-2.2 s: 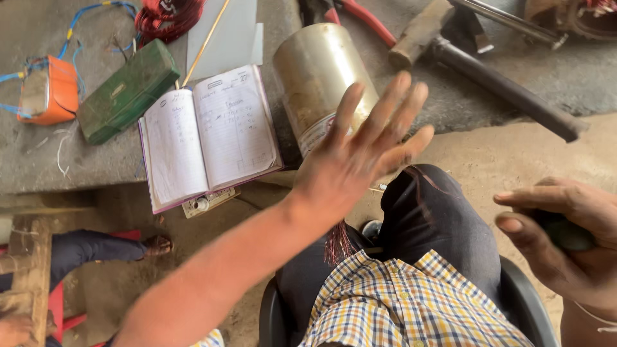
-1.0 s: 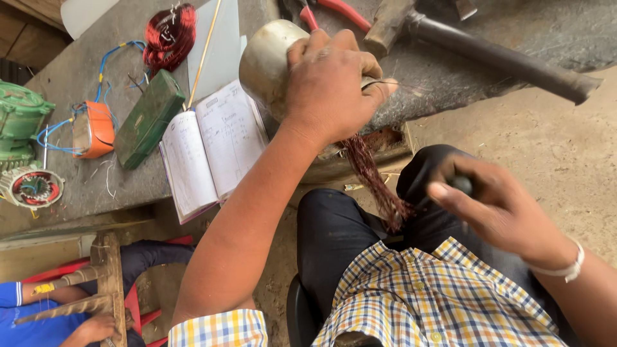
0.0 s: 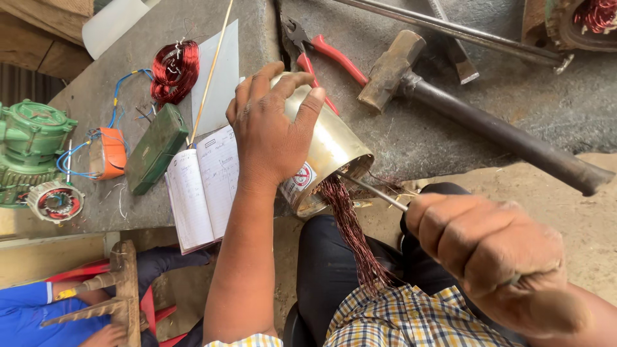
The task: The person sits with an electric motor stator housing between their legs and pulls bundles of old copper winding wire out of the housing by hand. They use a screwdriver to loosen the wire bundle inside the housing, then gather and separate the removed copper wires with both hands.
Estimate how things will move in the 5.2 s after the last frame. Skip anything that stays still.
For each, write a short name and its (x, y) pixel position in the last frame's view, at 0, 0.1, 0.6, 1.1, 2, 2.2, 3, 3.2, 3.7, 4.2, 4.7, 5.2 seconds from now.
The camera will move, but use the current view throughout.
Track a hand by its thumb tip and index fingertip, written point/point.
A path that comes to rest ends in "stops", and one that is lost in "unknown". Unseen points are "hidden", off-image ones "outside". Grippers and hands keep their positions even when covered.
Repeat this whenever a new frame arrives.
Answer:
cylindrical metal stator housing: (313, 145) (312, 145) (312, 143) (314, 141) (329, 138) (329, 133) (337, 125) (327, 132) (336, 130) (337, 130) (343, 125) (339, 124)
green-handled screwdriver: (410, 210) (412, 213) (375, 198) (390, 210) (404, 200) (387, 192) (366, 165) (341, 190) (341, 219) (351, 198) (354, 203) (339, 195)
left hand: (320, 96)/(308, 82) (320, 95)/(310, 83) (318, 91)/(310, 85) (317, 87)/(308, 81) (329, 82)/(323, 78) (334, 79)/(327, 76) (342, 79)/(338, 68) (331, 92)/(330, 82) (332, 97)/(336, 89) (338, 95)/(340, 90) (343, 89)/(347, 85) (340, 90)/(344, 86)
right hand: (578, 307)/(485, 287) (555, 302)/(479, 288) outside/(428, 271) (487, 309)/(446, 257) (485, 246)/(445, 233) (427, 215)/(424, 220) (405, 126)/(410, 166) (357, 157)/(371, 197) (357, 187)/(373, 220) (388, 226)/(397, 232) (405, 237)/(405, 235) (349, 200)/(373, 204)

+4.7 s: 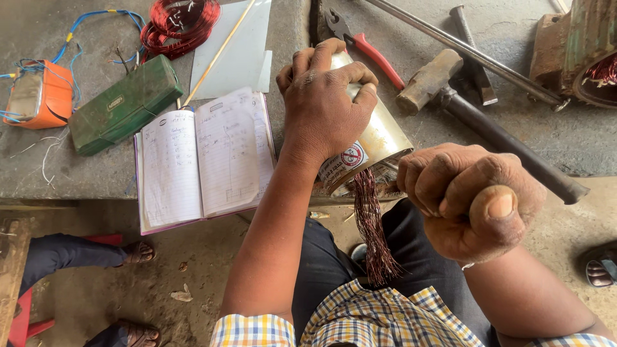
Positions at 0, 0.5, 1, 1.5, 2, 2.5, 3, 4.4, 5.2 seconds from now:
green-handled screwdriver: (419, 178) (419, 164) (434, 169) (438, 150) (430, 210) (381, 186) (385, 175) (369, 193) (390, 215)
bundle of old copper winding wire: (371, 227) (371, 227) (371, 227) (371, 227) (371, 227) (358, 214) (329, 226) (303, 223) (296, 221)
left hand: (369, 88)/(370, 87) (366, 88)/(367, 87) (360, 94)/(360, 93) (357, 91)/(359, 91) (313, 158)/(315, 151) (353, 185)/(348, 184) (332, 187)/(334, 200) (312, 212)/(296, 187) (303, 226)/(290, 200)
right hand: (501, 201)/(454, 216) (472, 156)/(431, 183) (517, 167)/(458, 184) (507, 105)/(467, 152) (400, 212)/(402, 209) (363, 179)/(360, 182) (376, 170)/(375, 161) (353, 190)/(357, 182) (368, 216)/(371, 203)

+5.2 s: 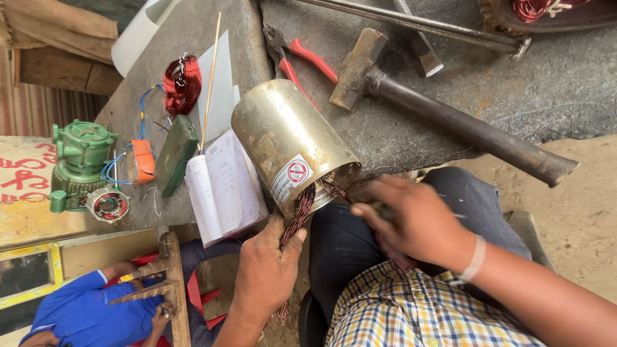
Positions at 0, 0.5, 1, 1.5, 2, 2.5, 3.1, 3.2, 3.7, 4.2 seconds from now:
cylindrical metal stator housing: (292, 147) (292, 147) (292, 147) (292, 147) (292, 147) (292, 147) (301, 137) (302, 136) (308, 132) (331, 112)
green-handled screwdriver: (384, 208) (412, 237) (509, 239) (364, 207) (316, 200) (376, 132) (377, 225) (360, 221) (320, 232) (313, 222)
bundle of old copper winding wire: (293, 229) (296, 226) (301, 220) (301, 221) (303, 226) (310, 219) (303, 221) (304, 221) (314, 225) (332, 241)
left hand: (302, 231)/(292, 208) (310, 225)/(298, 208) (314, 220)/(302, 207) (314, 218)/(303, 195) (322, 223)/(311, 208) (321, 220)/(307, 192) (313, 221)/(302, 194) (316, 221)/(306, 194) (334, 222)/(326, 201) (381, 72)/(353, 54)
right hand: (358, 214)/(363, 199) (515, 245)/(525, 277) (590, 299)/(545, 308) (372, 237)/(382, 232) (276, 197)/(299, 212) (404, 64)/(392, 117) (481, 274)/(437, 262) (434, 269)/(407, 255) (340, 265)/(349, 255) (305, 221)/(327, 226)

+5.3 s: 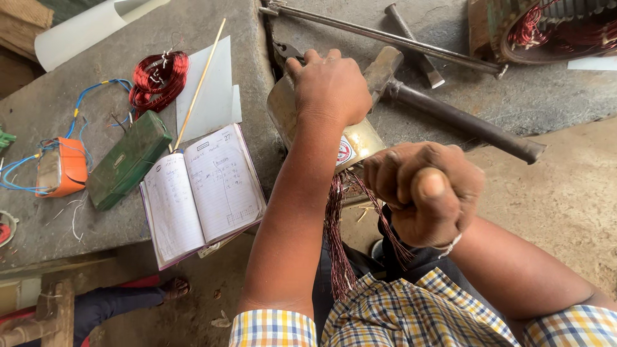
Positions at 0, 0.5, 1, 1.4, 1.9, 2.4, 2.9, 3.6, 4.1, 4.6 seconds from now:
cylindrical metal stator housing: (326, 123) (321, 121) (324, 128) (324, 131) (326, 139) (324, 143) (325, 134) stops
green-handled screwdriver: (390, 178) (399, 150) (428, 147) (380, 227) (444, 149) (442, 201) (444, 248) (408, 229) (398, 234) (432, 164)
left hand: (355, 94)/(344, 82) (350, 93)/(342, 82) (349, 94)/(336, 88) (351, 95)/(337, 88) (351, 98)/(338, 97) (348, 100)/(337, 100) (349, 105)/(332, 106) (348, 108)/(329, 112) (350, 109)/(332, 112) (347, 109)/(333, 108)
right hand: (431, 178)/(407, 202) (447, 102)/(418, 143) (499, 117)/(466, 152) (394, 296)/(395, 296) (535, 96)/(509, 133) (559, 196)/(520, 232) (535, 297)/(509, 315) (475, 281)/(464, 285) (444, 295)/(433, 293) (528, 124)/(495, 161)

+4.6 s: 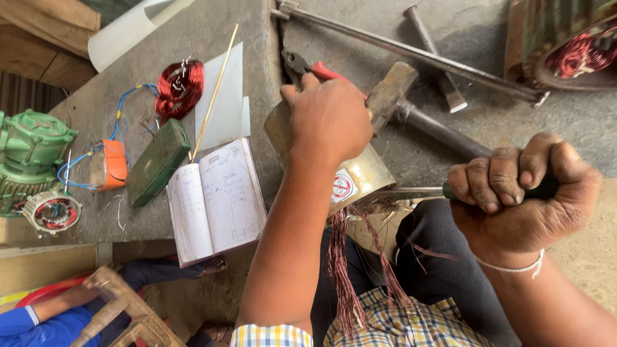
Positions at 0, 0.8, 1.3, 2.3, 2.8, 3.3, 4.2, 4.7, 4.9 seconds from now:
cylindrical metal stator housing: (331, 154) (328, 147) (329, 148) (332, 137) (332, 137) (322, 142) (294, 160) (306, 155) (305, 156)
green-handled screwdriver: (451, 191) (423, 266) (413, 255) (520, 92) (468, 81) (445, 86) stops
bundle of old copper winding wire: (342, 265) (342, 265) (342, 265) (342, 265) (370, 264) (378, 274) (350, 284) (337, 283) (334, 285)
left hand: (364, 118)/(350, 116) (363, 110)/(344, 106) (361, 106)/(349, 104) (347, 243)/(373, 230) (369, 217)/(378, 185) (382, 251)/(370, 231) (367, 252)/(360, 239) (344, 257)/(364, 253) (344, 261)/(362, 258)
right hand: (578, 157)/(529, 196) outside/(477, 338) (441, 188)/(437, 225) (548, 106)/(579, 100) (469, 89)/(507, 95) (363, 177)/(343, 129) (347, 197)/(301, 169) (354, 179)/(315, 142) (360, 179)/(319, 143)

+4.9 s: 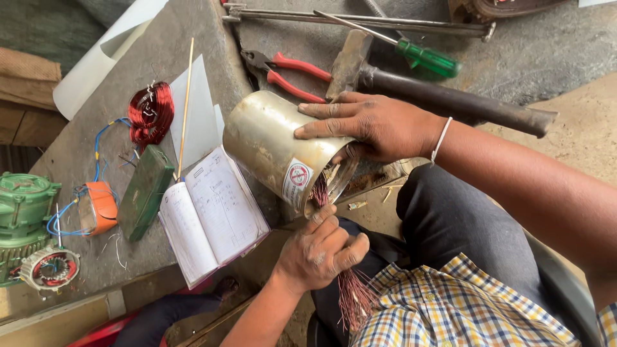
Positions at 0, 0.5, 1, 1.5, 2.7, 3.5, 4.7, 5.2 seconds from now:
bundle of old copper winding wire: (342, 265) (338, 265) (333, 262) (309, 248) (312, 261) (331, 254) (311, 227) (300, 240)
left hand: (349, 244)/(366, 236) (349, 255)/(358, 248) (346, 254)/(355, 246) (322, 263)/(326, 266) (343, 262)/(337, 260) (391, 259)/(371, 250) (352, 210)/(341, 183) (349, 201)/(351, 193)
right hand: (346, 160)/(297, 133) (347, 173)/(292, 147) (345, 173)/(289, 148) (345, 166)/(294, 138) (357, 158)/(315, 120) (402, 165)/(390, 103) (356, 179)/(358, 167) (370, 196)/(365, 177)

